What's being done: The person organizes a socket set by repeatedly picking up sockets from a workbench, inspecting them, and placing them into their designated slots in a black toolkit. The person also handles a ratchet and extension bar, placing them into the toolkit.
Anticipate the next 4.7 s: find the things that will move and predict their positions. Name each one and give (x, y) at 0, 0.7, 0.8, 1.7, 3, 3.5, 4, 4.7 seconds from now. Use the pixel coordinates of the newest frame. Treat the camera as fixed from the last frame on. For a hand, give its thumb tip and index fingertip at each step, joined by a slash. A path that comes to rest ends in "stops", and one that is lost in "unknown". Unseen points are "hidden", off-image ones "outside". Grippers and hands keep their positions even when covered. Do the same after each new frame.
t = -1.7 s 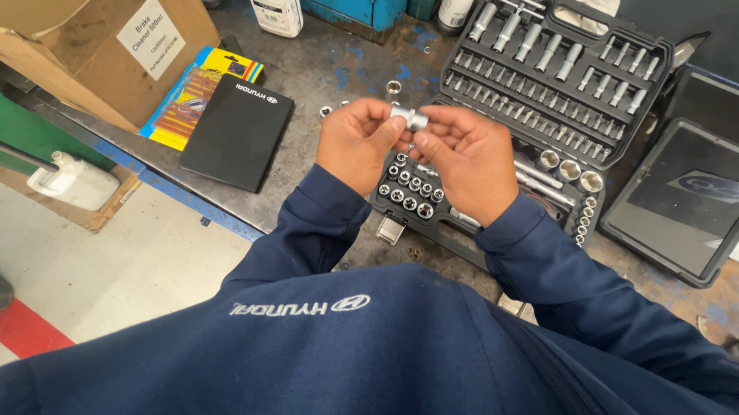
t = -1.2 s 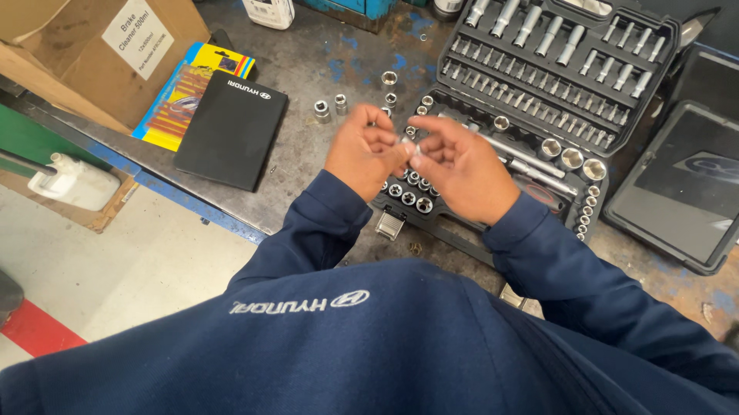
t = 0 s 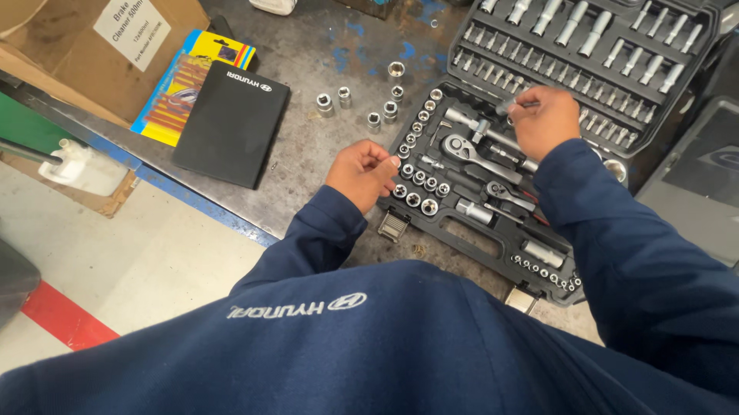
chrome socket: (506, 108) (484, 101) (476, 95) (448, 87) (446, 77) stops
chrome socket: (344, 96) (344, 96) (344, 96) (344, 96) (349, 85) (363, 62) (378, 113) (436, 156)
left hand: (396, 161)/(391, 163) (390, 157)/(386, 161) (390, 157)/(385, 161) (379, 152)/(375, 157) (353, 99)/(356, 79) (370, 84)/(361, 65) (380, 129)/(377, 90) (425, 159)/(421, 154)
right hand: (513, 105)/(515, 103) (484, 104)/(489, 88) (481, 102)/(485, 86) (456, 83)/(457, 79) (398, 102)/(397, 93) (382, 86)/(386, 43) (399, 130)/(405, 101) (443, 168)/(444, 152)

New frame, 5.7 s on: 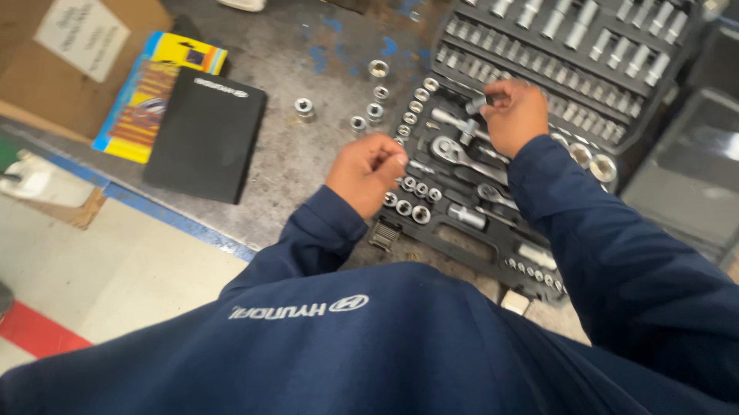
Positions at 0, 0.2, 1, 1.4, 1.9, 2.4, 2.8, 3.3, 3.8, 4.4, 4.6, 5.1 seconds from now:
chrome socket: (304, 108) (304, 108) (304, 108) (305, 101) (397, 185) (394, 213) (401, 213) (418, 213) (437, 215) (444, 194) (508, 157) (531, 130)
left hand: (402, 163)/(402, 164) (406, 165)/(406, 166) (343, 137)/(327, 122) (317, 107)/(305, 96) (379, 155)/(385, 155) (393, 187)/(394, 157) (398, 197)/(397, 156) (410, 205)/(411, 178) (428, 214)/(431, 192) (430, 203)/(434, 177) (433, 207)/(435, 182) (434, 204)/(435, 188)
right hand: (485, 113)/(487, 98) (477, 107)/(480, 91) (465, 115)/(464, 110) (393, 199)/(390, 191) (403, 191)/(403, 149) (410, 210)/(411, 160) (419, 198)/(418, 154) (424, 213)/(426, 176) (440, 218)/(439, 193) (449, 199)/(450, 174) (509, 166)/(514, 142) (523, 143)/(529, 118)

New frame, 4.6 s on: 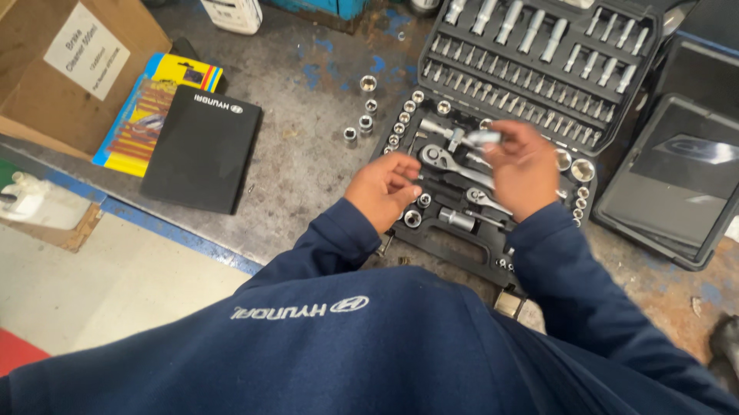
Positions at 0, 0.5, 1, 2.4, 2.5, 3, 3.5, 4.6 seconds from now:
chrome socket: (483, 138) (503, 119) (502, 126) (499, 127) stops
chrome socket: (350, 136) (350, 136) (350, 136) (342, 134) (337, 138) (360, 163) (376, 154) (412, 142)
left hand: (418, 191)/(418, 168) (419, 189)/(419, 175) (417, 188)/(417, 175) (345, 140)/(341, 127) (344, 143)/(336, 130) (379, 165)/(362, 157) (378, 164)/(369, 148) (401, 167)/(400, 133)
right hand: (485, 150)/(488, 128) (499, 133)/(502, 110) (496, 136)/(499, 121) (502, 140)/(510, 117) (503, 140)/(509, 115) (500, 141)/(508, 119) (489, 129)/(500, 105) (421, 159)/(414, 132)

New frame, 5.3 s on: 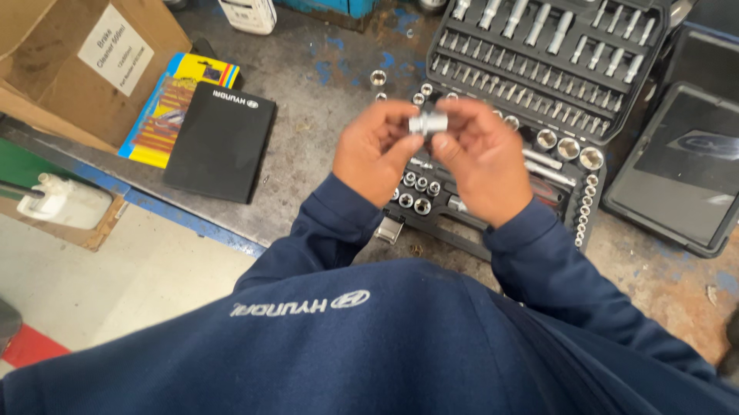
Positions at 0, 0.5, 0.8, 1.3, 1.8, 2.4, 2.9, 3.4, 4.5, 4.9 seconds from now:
chrome socket: (428, 123) (438, 145) (449, 138) (478, 94) (465, 97) stops
chrome socket: (381, 107) (381, 107) (381, 107) (381, 107) (381, 107) (379, 104) (412, 117) (433, 112) (476, 136) (492, 105)
left hand: (419, 142)/(417, 115) (430, 155)/(432, 132) (426, 144)/(428, 136) (407, 151)/(407, 142) (384, 134)/(383, 129) (384, 110)/(379, 97) (394, 128)/(397, 115) (423, 139)/(418, 100) (404, 198)/(398, 198) (412, 183)/(408, 183)
right hand: (438, 142)/(439, 112) (449, 148)/(444, 133) (465, 141)/(461, 129) (471, 109)/(476, 94) (470, 108)/(468, 98) (434, 109)/(437, 104) (427, 132)/(424, 98) (452, 119)/(444, 92) (482, 140)/(487, 122) (484, 117)/(485, 99)

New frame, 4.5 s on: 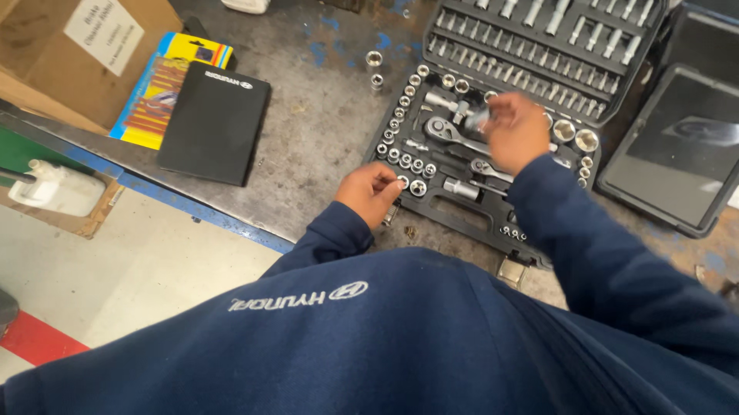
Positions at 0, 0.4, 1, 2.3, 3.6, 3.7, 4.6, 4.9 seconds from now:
chrome socket: (477, 121) (493, 89) hidden hidden (482, 89) stops
chrome socket: (376, 81) (376, 81) (377, 63) hidden (387, 212) (389, 200) (400, 159) (422, 151)
chrome socket: (374, 60) (374, 60) (376, 40) (414, 111) (525, 170) (531, 157) (531, 107) (531, 107)
left hand: (403, 186)/(396, 185) (411, 170)/(407, 170) (381, 73)/(380, 51) (410, 118)/(400, 81) (387, 198)/(397, 184) (389, 197)/(399, 177) (419, 171)/(407, 155) (432, 157)/(423, 140)
right hand: (483, 126)/(489, 107) (485, 102)/(486, 83) (456, 64)/(456, 49) (427, 120)/(420, 84) (527, 181)/(530, 162) (534, 168)/(538, 149) (445, 132)/(434, 136) (439, 139)/(425, 141)

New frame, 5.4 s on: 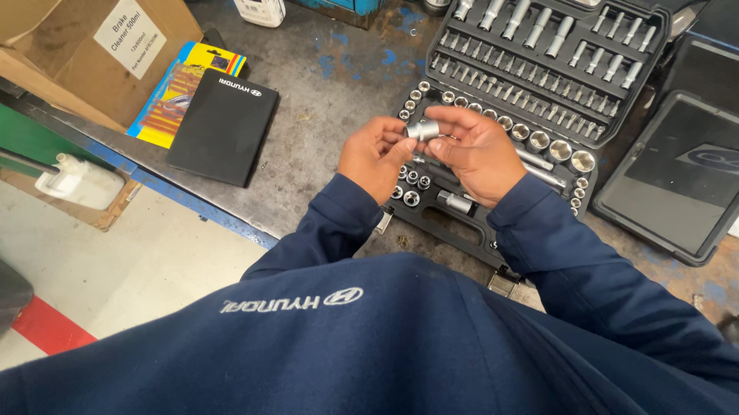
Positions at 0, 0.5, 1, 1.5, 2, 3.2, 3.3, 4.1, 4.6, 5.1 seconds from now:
chrome socket: (421, 130) (424, 125) (426, 120) (451, 90) (438, 93) (449, 80) stops
black socket set case: (508, 113) (508, 113) (508, 113) (508, 113) (508, 113) (521, 112) (520, 107) (518, 96) (504, 114) (496, 109)
left hand: (410, 148)/(408, 132) (413, 142)/(409, 125) (416, 140)/(412, 117) (398, 207)/(394, 165) (394, 220)/(389, 173) (407, 117)/(393, 122) (406, 116)/(391, 119) (396, 123)/(382, 129) (402, 102)/(386, 118) (378, 128)/(371, 142)
right hand: (435, 145)/(426, 119) (436, 135)/(427, 114) (438, 129)/(431, 106) (455, 95)/(457, 77) (437, 103)/(435, 89) (596, 185)/(578, 207) (590, 183)/(572, 207) (640, 73)/(649, 93) (641, 58)/(636, 83) (643, 24)/(621, 40)

